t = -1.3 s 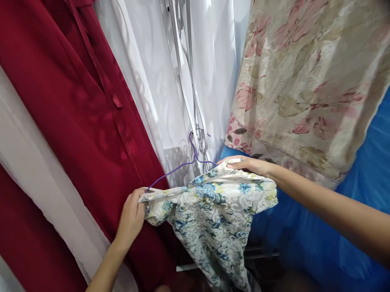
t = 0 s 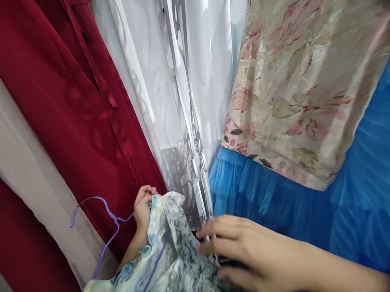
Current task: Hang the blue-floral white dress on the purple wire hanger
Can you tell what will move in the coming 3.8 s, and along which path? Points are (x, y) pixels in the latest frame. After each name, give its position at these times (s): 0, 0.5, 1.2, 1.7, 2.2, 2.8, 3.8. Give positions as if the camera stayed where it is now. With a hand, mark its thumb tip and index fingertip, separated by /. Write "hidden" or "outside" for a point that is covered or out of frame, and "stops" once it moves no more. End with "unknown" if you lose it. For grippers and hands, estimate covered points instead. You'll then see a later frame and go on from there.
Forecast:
blue-floral white dress: (171, 260) (186, 253) (211, 236) (213, 238) (217, 239) (220, 226) (207, 233)
purple wire hanger: (122, 231) (208, 191) (206, 172) stops
left hand: (157, 198)/(152, 191) (234, 216)/(226, 191) (204, 259)/(197, 253) (214, 272)/(202, 256) (216, 275)/(202, 261) (229, 277)/(223, 261) unknown
right hand: (225, 284)/(195, 257) (244, 232)/(240, 190) (253, 221)/(242, 187) (218, 258)/(222, 268) (245, 252)/(258, 277) (221, 272)/outside (217, 197)/(210, 210)

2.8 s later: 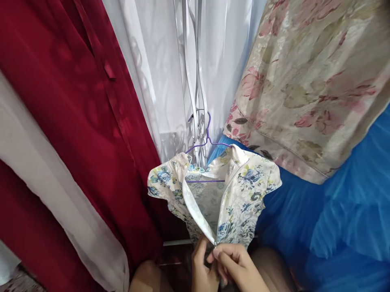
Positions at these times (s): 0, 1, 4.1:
blue-floral white dress: (213, 209) (203, 214) (234, 260)
right hand: (212, 248)/(209, 268) (216, 181)/(208, 193) (292, 254)/(270, 263)

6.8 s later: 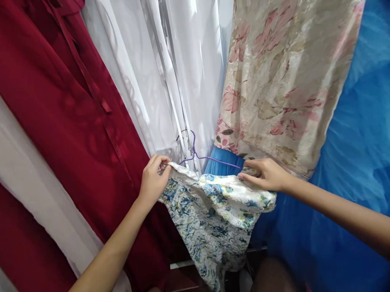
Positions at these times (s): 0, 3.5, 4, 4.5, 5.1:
blue-floral white dress: (212, 217) hidden (192, 227) (197, 229) (197, 225)
purple wire hanger: (196, 164) (177, 175) stops

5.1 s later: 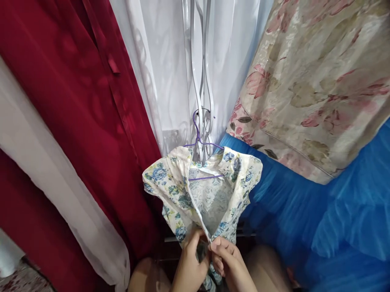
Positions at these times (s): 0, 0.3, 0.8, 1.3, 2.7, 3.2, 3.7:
blue-floral white dress: (202, 209) (202, 208) (205, 204) (201, 204) (220, 250) (229, 252) (206, 249)
left hand: (208, 248)/(209, 235) (217, 249)/(217, 253) (215, 247)/(216, 240) (199, 165)/(202, 165) (214, 232)/(218, 236) (217, 259)/(218, 250) (163, 242)/(163, 242)
right hand: (212, 242)/(215, 258) (214, 217)/(217, 230) (212, 158)/(209, 164) (205, 171)/(210, 178) unknown

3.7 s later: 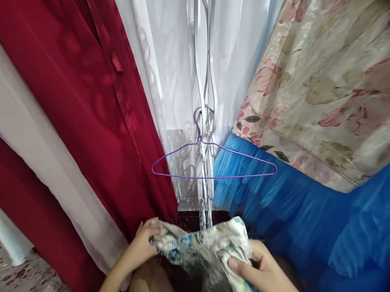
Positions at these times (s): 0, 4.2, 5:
blue-floral white dress: (207, 253) (202, 209) (206, 207)
left hand: (163, 242)/(163, 243) (170, 217)/(187, 205) (192, 232)/(191, 223)

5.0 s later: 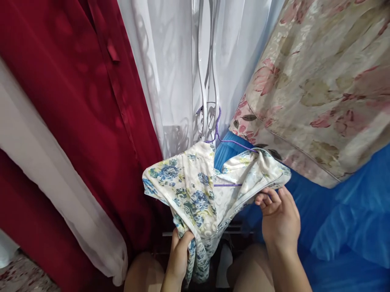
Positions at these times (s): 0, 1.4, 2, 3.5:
blue-floral white dress: (204, 203) (222, 196) (232, 205) hidden
left hand: (191, 227)/(189, 218) (228, 243)/(230, 251) (225, 173)/(227, 163) unknown
right hand: (277, 190)/(274, 188) (237, 176)/(238, 192) (238, 170)/(237, 182) unknown

